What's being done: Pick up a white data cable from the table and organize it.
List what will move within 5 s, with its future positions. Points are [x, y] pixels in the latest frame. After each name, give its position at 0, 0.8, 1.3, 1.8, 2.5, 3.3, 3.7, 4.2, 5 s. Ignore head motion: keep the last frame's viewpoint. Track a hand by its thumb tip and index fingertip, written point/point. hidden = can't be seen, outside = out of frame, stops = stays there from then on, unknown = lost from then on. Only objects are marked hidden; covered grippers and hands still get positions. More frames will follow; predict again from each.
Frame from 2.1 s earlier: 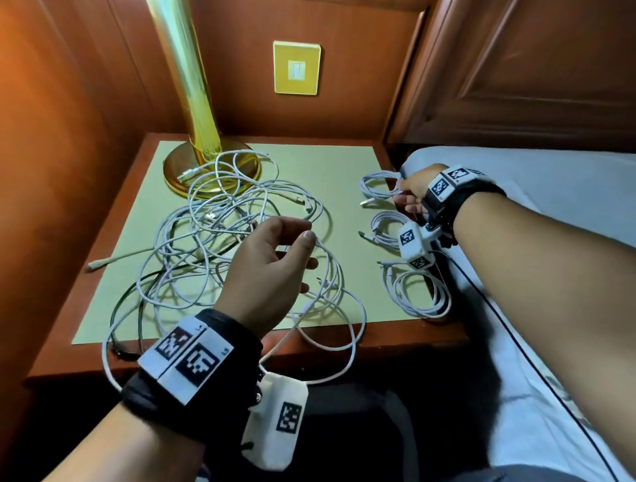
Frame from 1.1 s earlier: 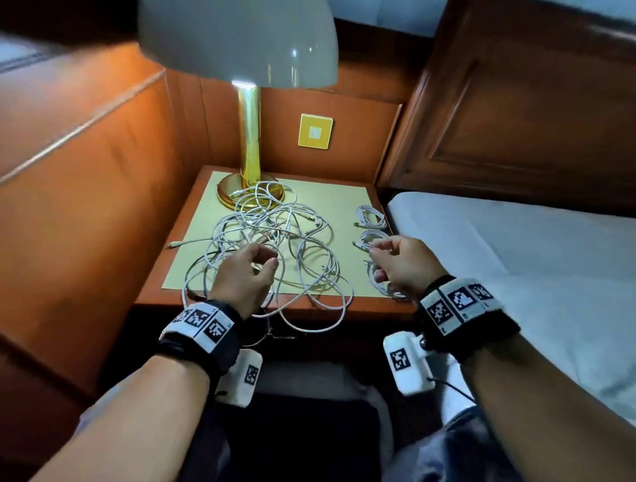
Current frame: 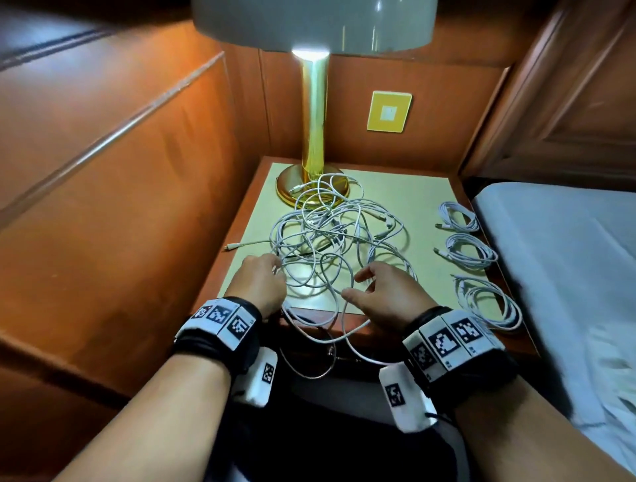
white USB data cable: [298, 308] [310, 285] [322, 299] [435, 209] [450, 221] [393, 256] [360, 239] [388, 304] [441, 479]
left hand: [280, 270]/[279, 260] [297, 252]/[296, 243] [286, 277]/[296, 261] [348, 267]/[341, 220] [244, 223]/[255, 214] [350, 259]/[363, 253] [331, 217]/[347, 217] [363, 271]/[388, 263] [430, 425]/[450, 387]
right hand: [342, 286]/[356, 275] [303, 294]/[326, 214] [326, 259]/[324, 262] [393, 210]/[382, 240] [516, 199]/[485, 214] [415, 214]/[430, 246] [398, 232]/[383, 255] [392, 292]/[375, 330] [452, 461]/[457, 457]

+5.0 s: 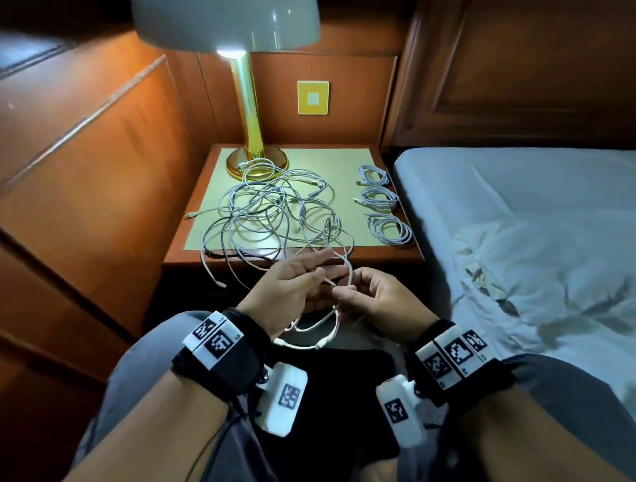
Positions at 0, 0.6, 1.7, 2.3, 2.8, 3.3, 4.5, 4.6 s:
white USB data cable: [330, 303] [326, 300] [357, 270] [337, 270] [325, 259] [335, 268] [331, 259] [331, 256]
left hand: [320, 273]/[335, 255] [300, 255]/[297, 236] [330, 276]/[339, 278] [337, 248]/[315, 262] [308, 221]/[301, 260] [324, 236]/[321, 248] [315, 224]/[322, 235] [313, 221]/[321, 232]
right hand: [333, 289]/[340, 292] [340, 246]/[335, 271] [361, 240]/[353, 247] [355, 236]/[352, 261] [365, 234]/[362, 243] [353, 242]/[342, 255] [361, 249]/[340, 249] [356, 254]/[335, 255]

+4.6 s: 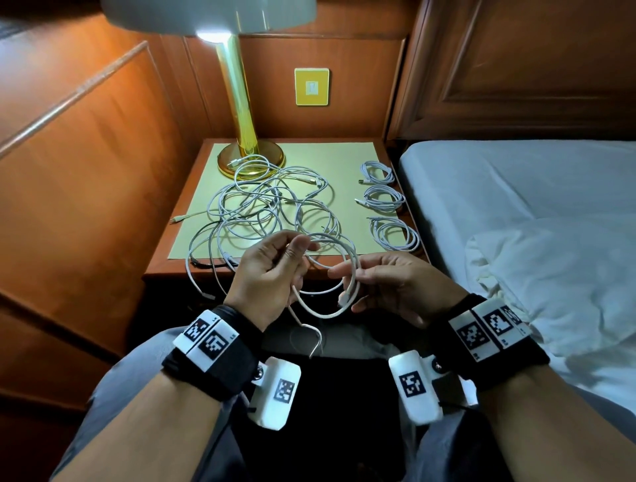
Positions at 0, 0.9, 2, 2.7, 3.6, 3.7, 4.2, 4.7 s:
white USB data cable: [326, 277] [328, 275] [337, 276] [381, 258] [350, 273] [364, 261] [414, 222] [361, 275]
left hand: [304, 236]/[314, 248] [309, 241]/[314, 256] [323, 245]/[321, 256] [343, 285]/[355, 281] [327, 253]/[316, 247] [320, 254]/[316, 251] [331, 276]/[335, 276] [340, 266]/[323, 265]
right hand: [355, 275]/[331, 275] [366, 279]/[344, 272] [369, 245]/[361, 260] [394, 229]/[383, 237] [374, 228]/[392, 256] [394, 219]/[410, 247] [450, 195]/[429, 223] [373, 234]/[385, 263]

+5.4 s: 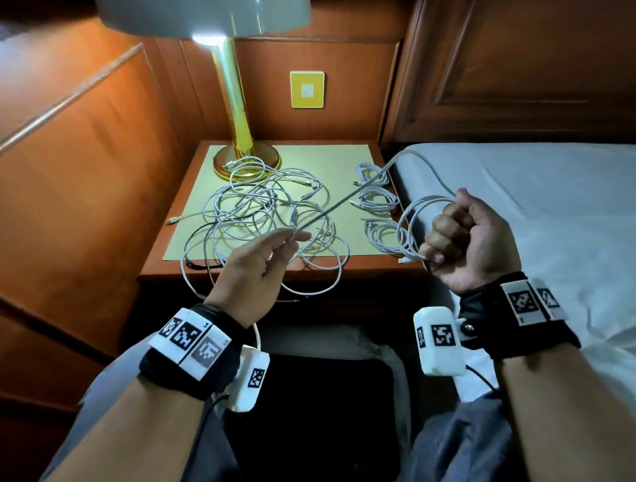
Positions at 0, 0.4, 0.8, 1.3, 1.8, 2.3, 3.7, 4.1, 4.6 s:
white USB data cable: [417, 219] [413, 220] [350, 250] [399, 230] [375, 264] [370, 273] [344, 269] stops
left hand: [290, 243]/[304, 232] [321, 297]/[337, 287] [347, 326]/[353, 340] [325, 285]/[321, 275] [331, 276]/[351, 234] [341, 258]/[346, 233] [341, 273]/[337, 262] [335, 269]/[337, 259] [350, 275]/[344, 263]
right hand: [457, 195]/[473, 227] [443, 200]/[443, 224] [381, 231]/[376, 260] [422, 212]/[424, 232] [403, 230]/[421, 250] [395, 235]/[414, 254] [366, 233]/[372, 259] stops

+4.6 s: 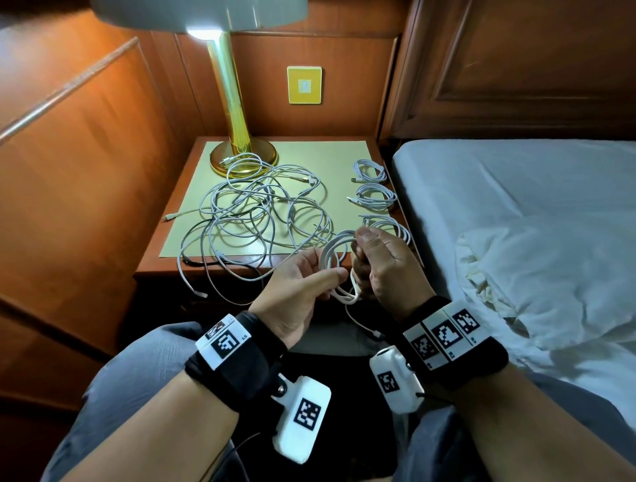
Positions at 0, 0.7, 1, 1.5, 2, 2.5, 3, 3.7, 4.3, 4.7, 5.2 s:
white USB data cable: [341, 265] [385, 243] [403, 237] [373, 259] [343, 303] [391, 237] [432, 229] [371, 257] [384, 252] [368, 259] [365, 260]
left hand: [347, 271]/[341, 259] [273, 269]/[281, 247] [278, 258]/[294, 246] [336, 328]/[350, 328] [316, 251]/[321, 248] [355, 254]/[368, 250] [375, 284]/[391, 284] [342, 258]/[350, 266] [357, 278]/[354, 283] [351, 249]/[349, 249] [357, 235]/[368, 252]
right hand: [360, 229]/[366, 255] [426, 205]/[421, 227] [452, 207]/[450, 220] [374, 246]/[367, 263] [363, 252]/[375, 286] [437, 199]/[439, 225] [428, 215]/[417, 232] [405, 216]/[418, 244] [419, 213]/[428, 241] [396, 222]/[408, 249] [387, 223]/[385, 248]

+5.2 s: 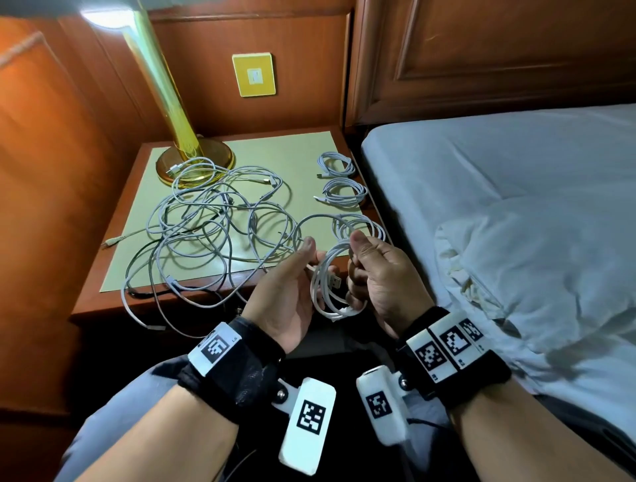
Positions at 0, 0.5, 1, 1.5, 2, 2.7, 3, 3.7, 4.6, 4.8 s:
white USB data cable: [333, 276] [336, 272] [331, 268] [358, 247] [348, 250] [326, 240] [326, 230] [317, 245] [321, 147] [326, 114]
left hand: [321, 247]/[336, 264] [312, 260]/[311, 263] [341, 276]/[323, 269] [344, 309]/[329, 309] [347, 277]/[348, 276] [315, 250]/[291, 238] [311, 256]/[302, 248] [302, 248]/[293, 244] [247, 161]/[248, 167] [256, 132]/[251, 144]
right hand: [353, 230]/[353, 261] [357, 226]/[352, 255] [353, 233]/[347, 263] [390, 212]/[384, 245] [388, 211]/[378, 241] [349, 245]/[352, 255] [343, 244]/[341, 247] [335, 253]/[334, 259] [336, 153]/[336, 163] [339, 118]/[340, 126]

